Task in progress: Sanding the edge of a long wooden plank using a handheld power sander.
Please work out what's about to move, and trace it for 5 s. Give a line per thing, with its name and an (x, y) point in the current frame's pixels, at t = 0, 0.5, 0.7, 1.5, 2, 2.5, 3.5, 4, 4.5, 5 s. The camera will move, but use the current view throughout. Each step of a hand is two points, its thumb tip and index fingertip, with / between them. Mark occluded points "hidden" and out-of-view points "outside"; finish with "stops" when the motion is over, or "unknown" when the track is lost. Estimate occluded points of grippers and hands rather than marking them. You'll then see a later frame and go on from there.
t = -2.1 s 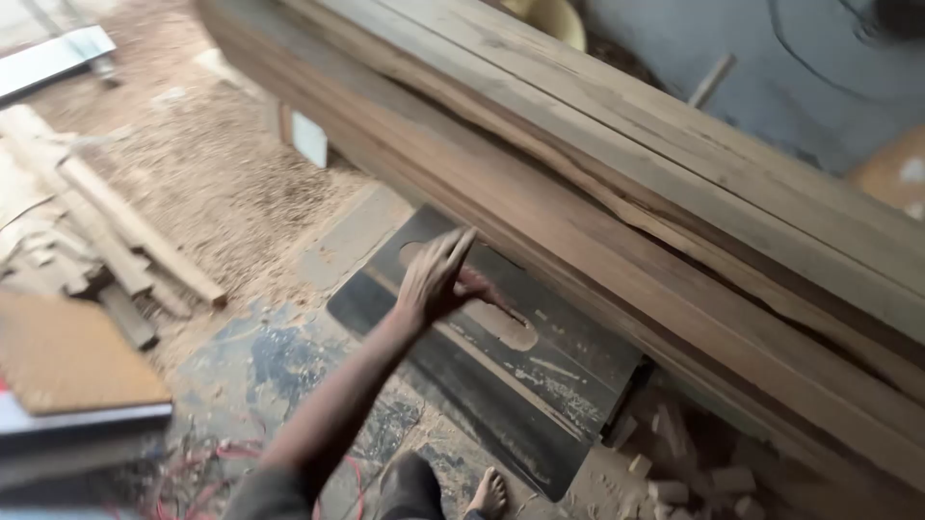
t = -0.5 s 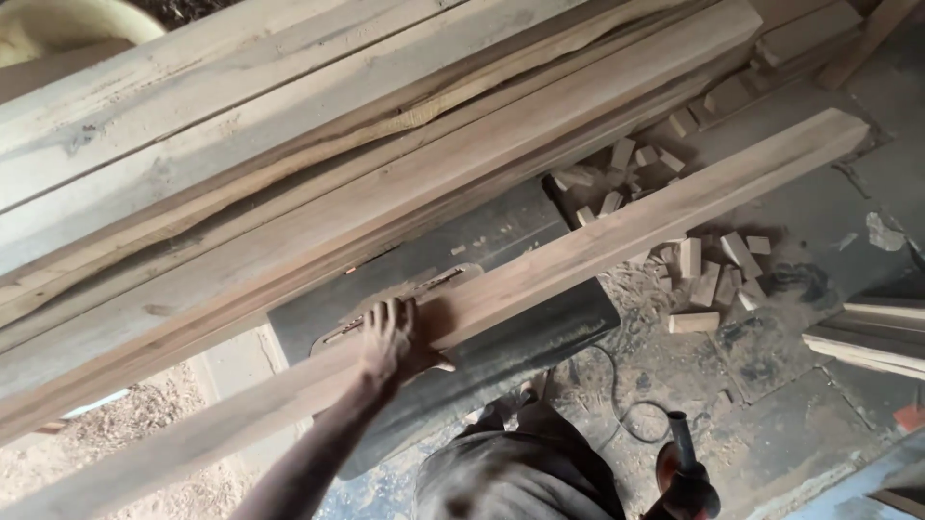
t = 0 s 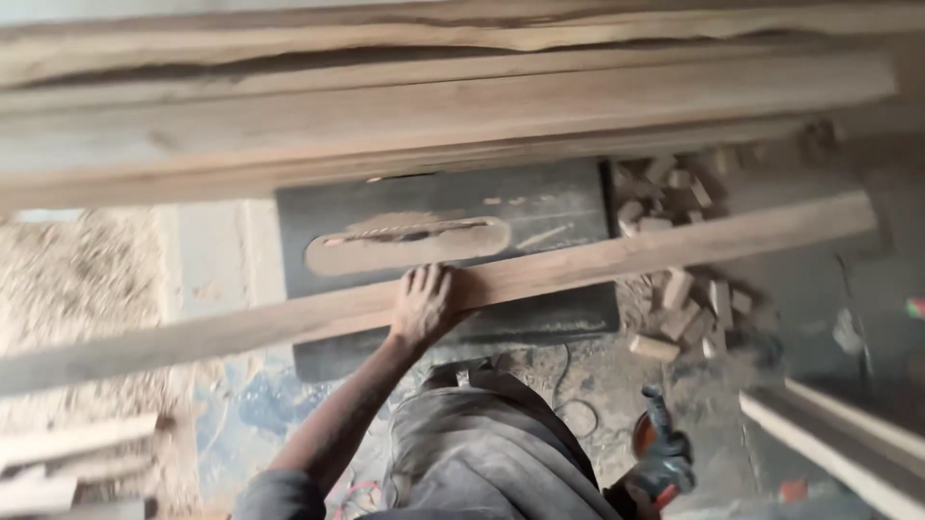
long wooden plank: (441, 292) (389, 295) stops
angle grinder sander with orange disc: hidden (565, 342) (492, 342) (93, 408) (239, 372) (377, 352) (43, 391) (184, 376) (356, 356) (508, 351)
left hand: (476, 313)/(446, 268) (486, 373)/(486, 389) (422, 396)/(422, 403) (42, 449)/(54, 445) (189, 408)/(189, 403) (324, 374)/(321, 365) outside (135, 409)/(135, 401) (304, 374)/(298, 364) (452, 347)/(448, 337)

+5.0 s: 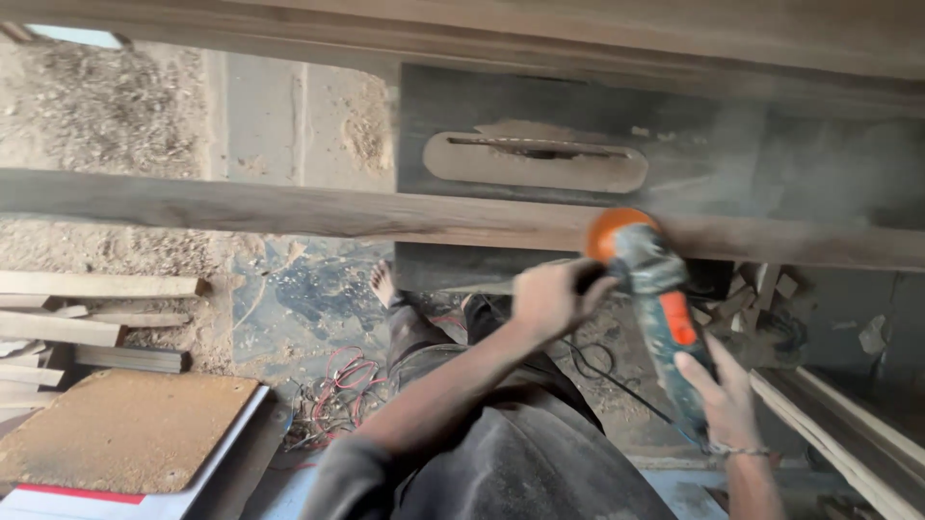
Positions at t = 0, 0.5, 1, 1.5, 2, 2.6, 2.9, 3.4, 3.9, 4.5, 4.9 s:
angle grinder sander with orange disc: (659, 296) (387, 271) (215, 275) (356, 282) (495, 295) (631, 334) (696, 363) (609, 325) (665, 322) (847, 379) (843, 384)
left hand: (614, 281)/(600, 269) (329, 290)/(320, 280) (163, 299)/(157, 293) (296, 298)/(288, 285) (439, 297)/(427, 281) (592, 323)/(577, 306) (662, 342)/(648, 322) (564, 310)/(556, 291) (624, 310)/(609, 301) (822, 362)/(799, 347) (823, 369)/(808, 353)
right hand: (675, 359)/(674, 332) (442, 321)/(448, 283) (275, 330)/(285, 279) (402, 351)/(424, 300) (530, 366)/(549, 322) (648, 411)/(665, 375) (691, 435)/(705, 405) (618, 392)/(627, 358) (679, 389)/(689, 350) (845, 440)/(848, 409) (826, 440)/(822, 418)

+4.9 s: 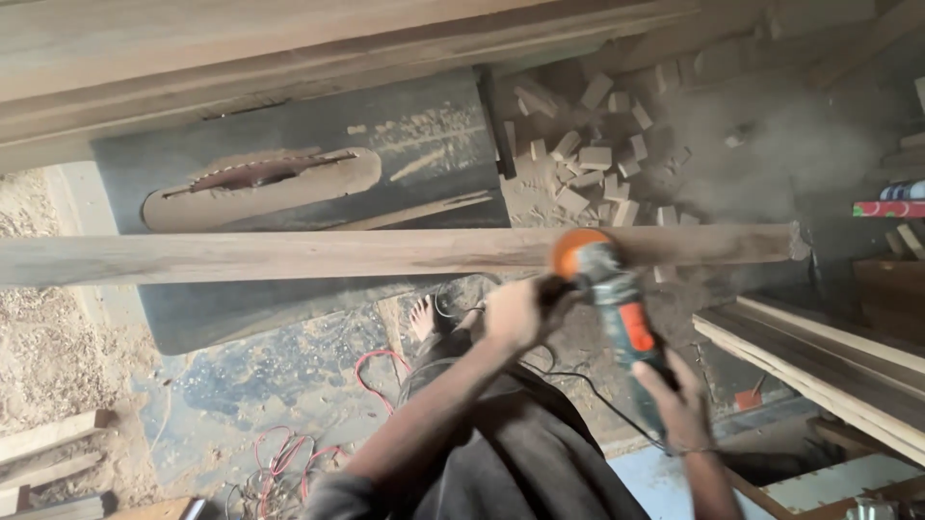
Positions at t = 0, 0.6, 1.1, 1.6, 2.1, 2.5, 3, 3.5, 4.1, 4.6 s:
angle grinder sander with orange disc: (619, 303) (514, 317) (645, 318) (749, 326) (586, 304) (610, 288) (744, 289) (826, 301) (699, 289) (826, 289)
left hand: (571, 296)/(564, 285) (467, 329)/(457, 321) (603, 313)/(590, 307) (712, 309)/(699, 301) (541, 311)/(533, 303) (567, 294)/(553, 288) (710, 282)/(692, 273) (790, 280)/(769, 277) (660, 291)/(648, 281) (798, 268)/(781, 258)
right hand: (635, 365)/(639, 343) (551, 382)/(560, 337) (675, 382)/(680, 347) (757, 390)/(757, 365) (622, 359)/(622, 324) (650, 342)/(643, 305) (766, 352)/(766, 323) (829, 359)/(825, 338) (739, 346)/(736, 316) (835, 352)/(827, 333)

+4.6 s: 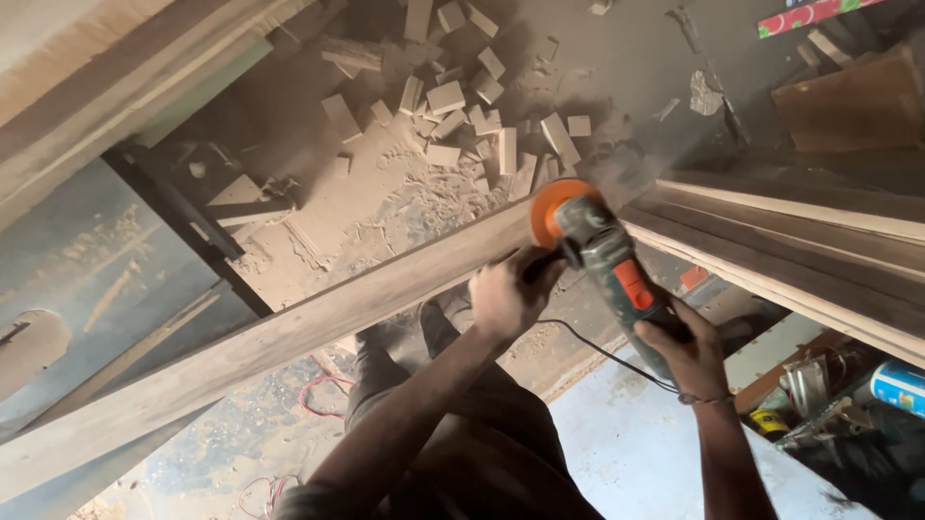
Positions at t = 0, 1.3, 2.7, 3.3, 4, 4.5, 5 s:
long wooden plank: (260, 344) (260, 344) (260, 344) (260, 344) outside outside outside
angle grinder sander with orange disc: (613, 263) (572, 309) outside outside outside outside outside
left hand: (561, 263)/(550, 248) (525, 317)/(512, 308) outside outside outside outside outside
right hand: (640, 330)/(641, 298) (608, 373)/(611, 335) (282, 477)/(276, 432) outside/(25, 501) outside outside outside

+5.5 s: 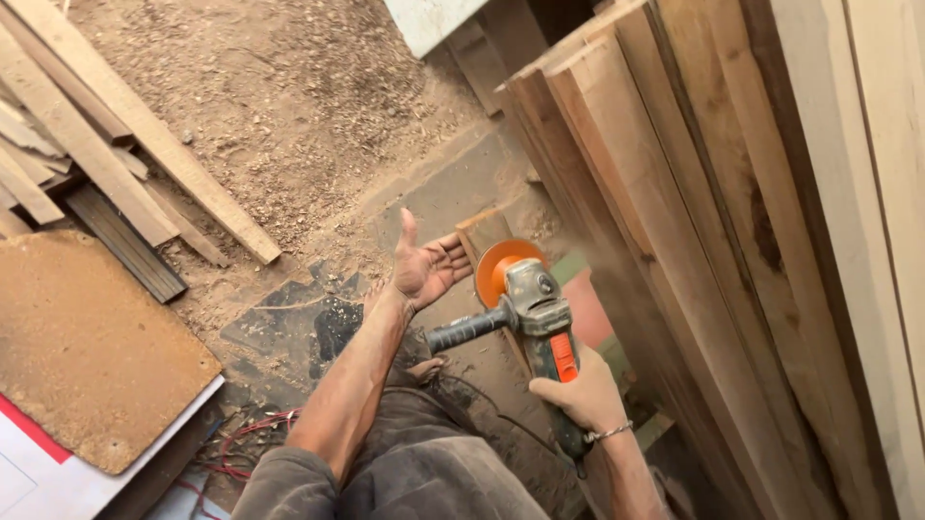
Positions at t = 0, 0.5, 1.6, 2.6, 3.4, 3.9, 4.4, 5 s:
long wooden plank: (556, 376) (596, 430) (593, 432) (630, 491) (578, 436) (610, 448) (633, 483) (612, 492)
angle grinder sander with orange disc: (546, 329) (563, 420) (544, 301) (599, 519) (535, 303) (565, 422) (582, 514) outside
left hand: (397, 212)/(482, 232) (404, 215)/(472, 227) (398, 214)/(472, 231) (423, 207)/(454, 212) (400, 214)/(487, 230) (407, 214)/(480, 226) (457, 217)/(475, 210) (521, 172)/(472, 187)
right hand: (534, 385)/(546, 350) (546, 474)/(562, 451) (532, 356)/(547, 329) outside (518, 363)/(536, 332) (546, 472)/(563, 442) outside outside

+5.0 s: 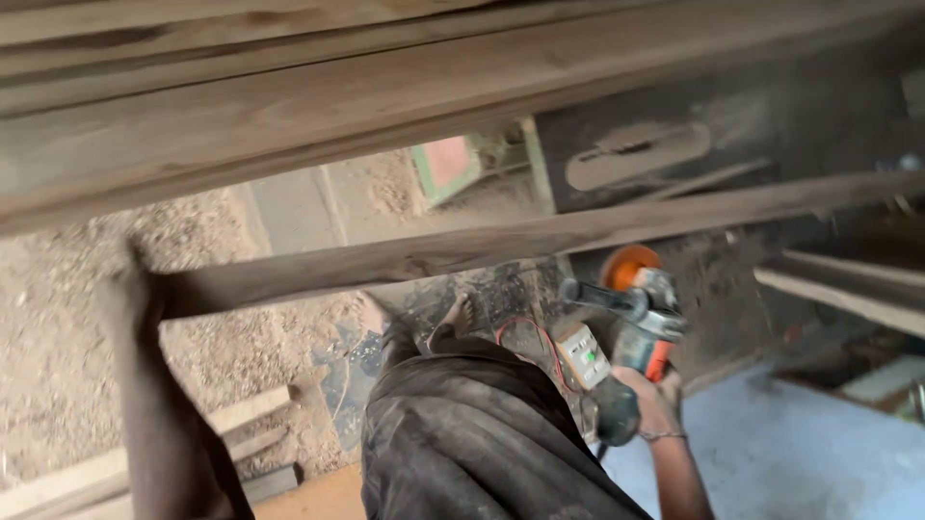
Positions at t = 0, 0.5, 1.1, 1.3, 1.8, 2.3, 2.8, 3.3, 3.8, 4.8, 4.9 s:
long wooden plank: (564, 234) (572, 250) (514, 249) (485, 272) (416, 315) (421, 325) (420, 323) (452, 298) (499, 271) (435, 295) (433, 292)
angle grinder sander with orange disc: (643, 332) (653, 328) (581, 326) (502, 333) (308, 382) (266, 403) (283, 388) (403, 350) (511, 311) (304, 395) (332, 391)
left hand: (119, 242)/(146, 285) (171, 426)/(200, 438) (93, 386)/(140, 348) (155, 372)/(168, 345) (184, 363)/(202, 338) (188, 362)/(202, 336) (179, 374)/(194, 345) (166, 380)/(185, 348) (164, 374)/(182, 347) (171, 368)/(193, 344) (173, 367)/(196, 345)
right hand: (620, 372)/(628, 358) (629, 371)/(632, 353) (573, 379)/(578, 358) (511, 385)/(515, 356) (341, 430)/(336, 384) (294, 454)/(288, 401) (316, 444)/(311, 386) (421, 408)/(426, 356) (519, 370)/(531, 341) (332, 444)/(317, 373) (355, 444)/(346, 373)

